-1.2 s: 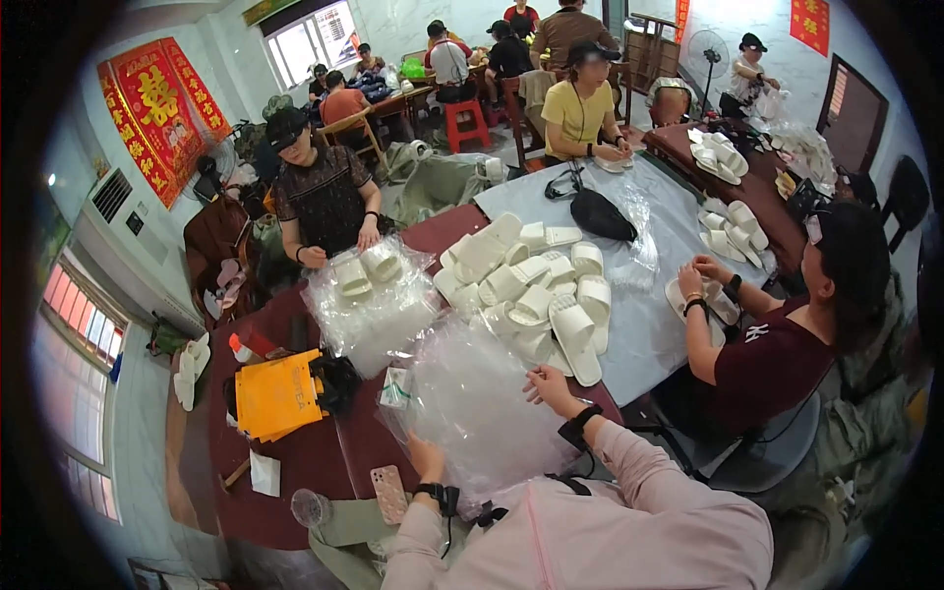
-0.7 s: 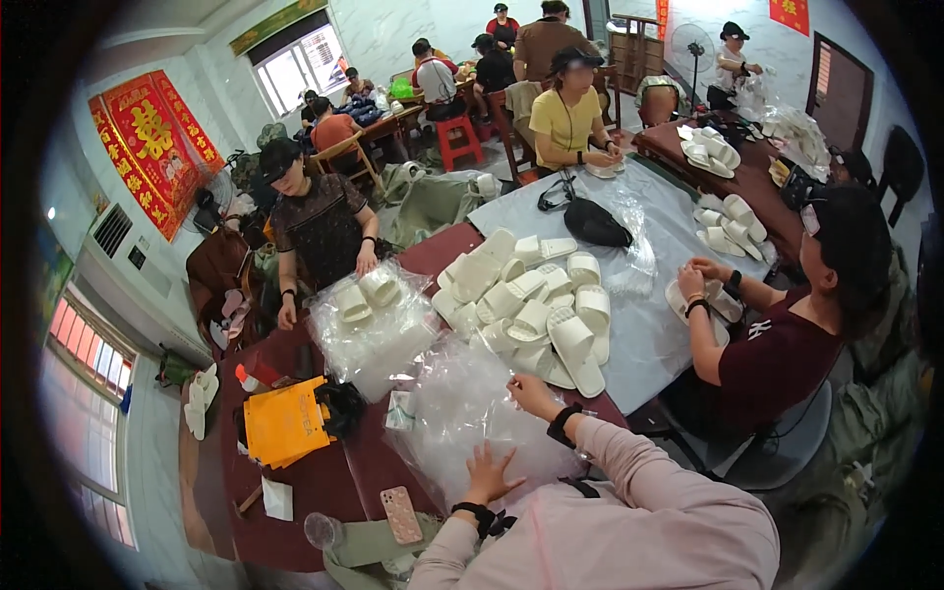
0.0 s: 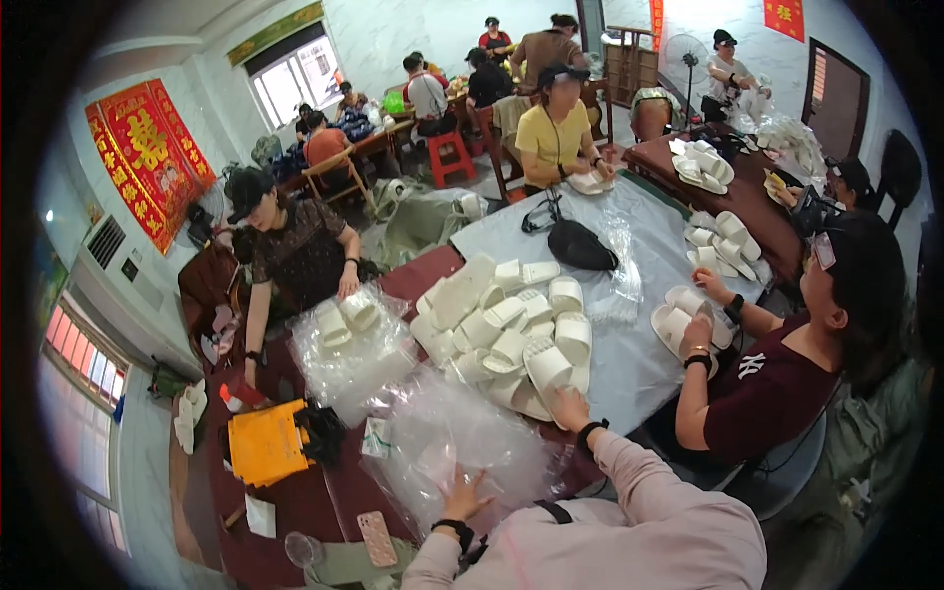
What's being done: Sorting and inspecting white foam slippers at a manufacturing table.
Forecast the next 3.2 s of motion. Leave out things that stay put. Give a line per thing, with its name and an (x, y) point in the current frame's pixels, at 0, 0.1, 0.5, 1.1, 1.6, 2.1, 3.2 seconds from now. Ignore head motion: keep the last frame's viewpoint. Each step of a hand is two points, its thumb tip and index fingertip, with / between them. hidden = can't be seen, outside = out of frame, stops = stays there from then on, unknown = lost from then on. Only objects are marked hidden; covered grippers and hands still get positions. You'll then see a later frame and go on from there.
pair of white foam slippers: (559, 364) (564, 363) (560, 358) (544, 352) (570, 352) (580, 378) (514, 507)
left hand: (495, 498)/(484, 470) (494, 494)/(484, 464) (487, 490)/(479, 464) (501, 506)/(492, 478) (500, 510)/(491, 488) (492, 505)/(486, 486) (480, 477)/(482, 455)
right hand: (554, 406)/(555, 391) (554, 409)/(560, 390) (552, 402)/(554, 385) (552, 361)/(557, 349) (556, 350)/(562, 344) (570, 381)/(578, 370) (530, 501)/(515, 499)

